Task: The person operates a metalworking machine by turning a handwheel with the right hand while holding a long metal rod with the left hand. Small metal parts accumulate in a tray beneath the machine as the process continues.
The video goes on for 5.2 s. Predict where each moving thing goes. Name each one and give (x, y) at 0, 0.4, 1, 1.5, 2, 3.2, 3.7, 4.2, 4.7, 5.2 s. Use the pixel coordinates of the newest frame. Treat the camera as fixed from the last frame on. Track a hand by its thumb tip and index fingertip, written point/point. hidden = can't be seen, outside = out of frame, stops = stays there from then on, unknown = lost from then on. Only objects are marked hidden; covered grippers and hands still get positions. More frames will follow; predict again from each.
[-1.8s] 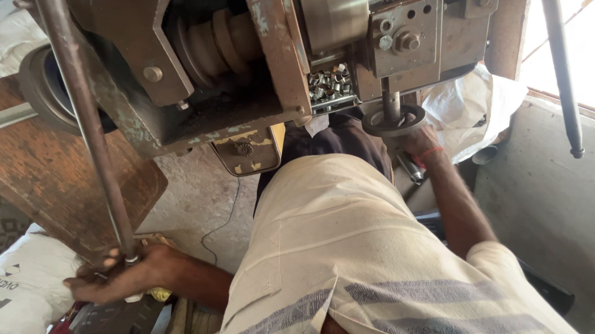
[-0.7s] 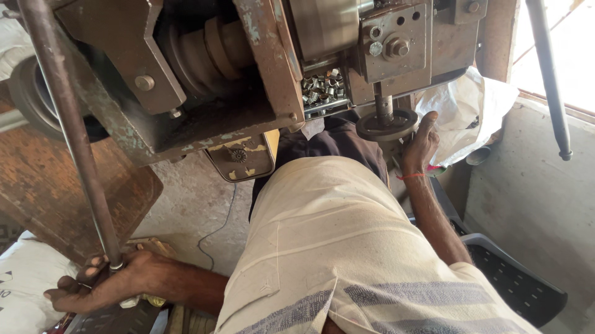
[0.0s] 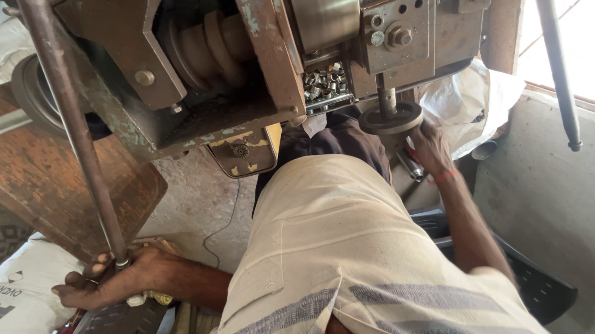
left hand: (59, 296)/(67, 274) (66, 294)/(85, 275) (63, 295)/(57, 280) (65, 296)/(62, 283) (69, 294)/(65, 279) (53, 298)/(66, 277) (58, 299)/(65, 277) (62, 296)/(72, 273) stops
right hand: (403, 129)/(395, 126) (380, 131)/(380, 122) (373, 136)/(373, 136) (437, 111)/(408, 130) (381, 126)/(373, 135) (384, 124)/(380, 120) (430, 112)/(404, 133) (409, 121)/(394, 138) (386, 144)/(379, 139) (373, 137)/(370, 131)

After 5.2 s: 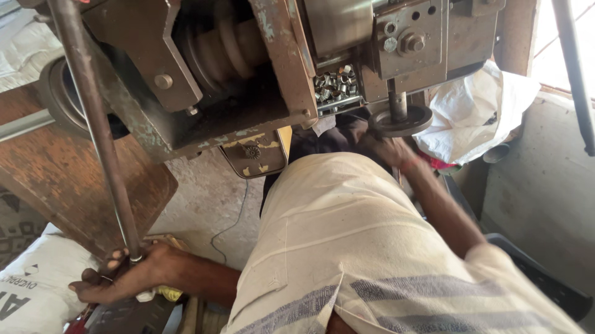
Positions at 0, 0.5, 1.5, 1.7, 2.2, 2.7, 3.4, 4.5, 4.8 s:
right hand: (384, 140)/(380, 134) (392, 134)/(385, 139) (377, 135)/(379, 134) (409, 133)/(402, 132) (389, 134)/(386, 128) (383, 138)/(383, 135) (450, 116)/(423, 139) (383, 145)/(380, 135) (389, 133)/(389, 125)

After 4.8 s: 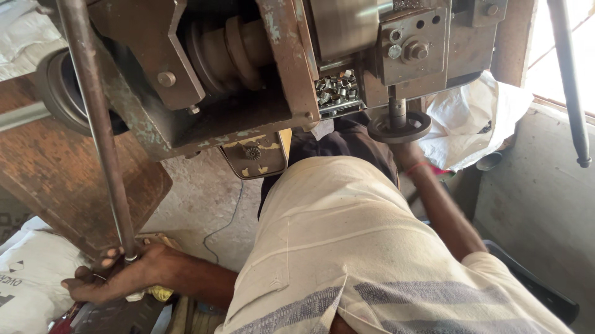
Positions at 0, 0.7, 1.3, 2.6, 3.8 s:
long metal lever rod: (100, 126) (101, 123) (96, 119) (250, 111) (160, 161)
round metal handwheel: (399, 127) (401, 124) (404, 125) (436, 214) (414, 130)
left hand: (67, 286)/(82, 266) (74, 288)/(82, 264) (70, 292)/(67, 272) (128, 188)/(137, 183) (223, 262)/(188, 233)
right hand: (388, 134)/(387, 126) (451, 112)/(422, 129) (453, 114)/(421, 124) (412, 201)/(406, 201) (393, 116)/(386, 107)

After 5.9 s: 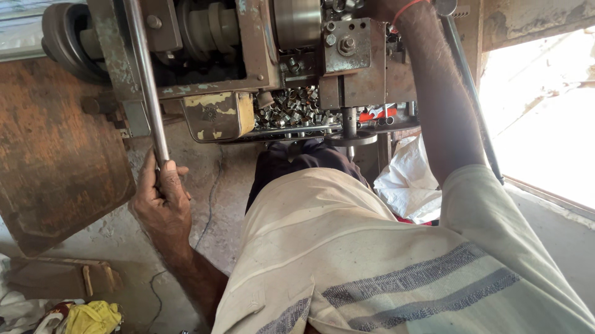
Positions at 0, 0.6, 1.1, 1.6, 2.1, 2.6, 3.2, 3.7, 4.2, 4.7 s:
long metal lever rod: (142, 56) (157, 66) (154, 75) (110, 62) (112, 53) (97, 64) (93, 68) stops
round metal handwheel: (351, 139) (351, 139) (360, 135) (354, 127) (355, 131) (362, 132) (363, 127) (364, 132) (363, 115) (364, 119)
left hand: (170, 162)/(158, 145) (179, 162)/(166, 146) (127, 191)/(128, 179) (38, 218)/(41, 182) (24, 190)/(41, 160) (3, 203)/(19, 192) (0, 198)/(3, 192) outside/(6, 189) outside/(12, 189) (2, 198)/(5, 191)

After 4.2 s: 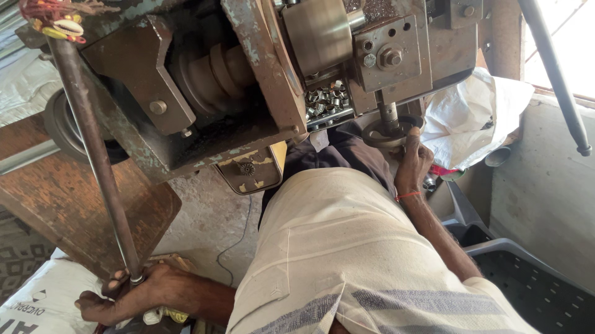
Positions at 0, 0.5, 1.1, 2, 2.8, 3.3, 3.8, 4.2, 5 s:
long metal lever rod: (96, 147) (97, 146) (94, 150) (97, 149) (103, 150) (101, 149) (99, 149) (101, 148) (106, 152)
right hand: (417, 130)/(396, 149) (434, 126)/(408, 147) (444, 116)/(423, 143) (370, 153)/(371, 147) (373, 143)/(372, 144) (433, 122)/(407, 144) (440, 120)/(418, 143) (380, 141)/(383, 134) (382, 148)/(378, 146)

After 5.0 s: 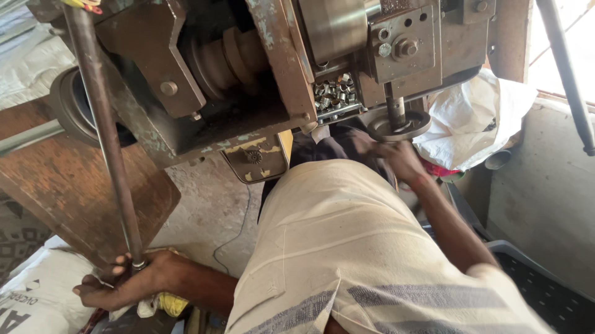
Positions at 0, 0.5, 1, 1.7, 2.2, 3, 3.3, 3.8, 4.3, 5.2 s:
left hand: (78, 295)/(91, 274) (79, 293)/(84, 273) (82, 293)/(85, 271) (81, 293)/(89, 272) (86, 294)/(104, 275) (82, 294)/(81, 273) (79, 294)/(84, 270) (80, 291)/(89, 271) stops
right hand: (386, 141)/(383, 140) (401, 129)/(390, 143) (448, 111)/(422, 134) (405, 133)/(401, 131) (387, 137)/(389, 127) (431, 122)/(409, 138) (445, 111)/(420, 132) (377, 134)/(377, 144) (384, 144)/(383, 143) (402, 128)/(391, 141)

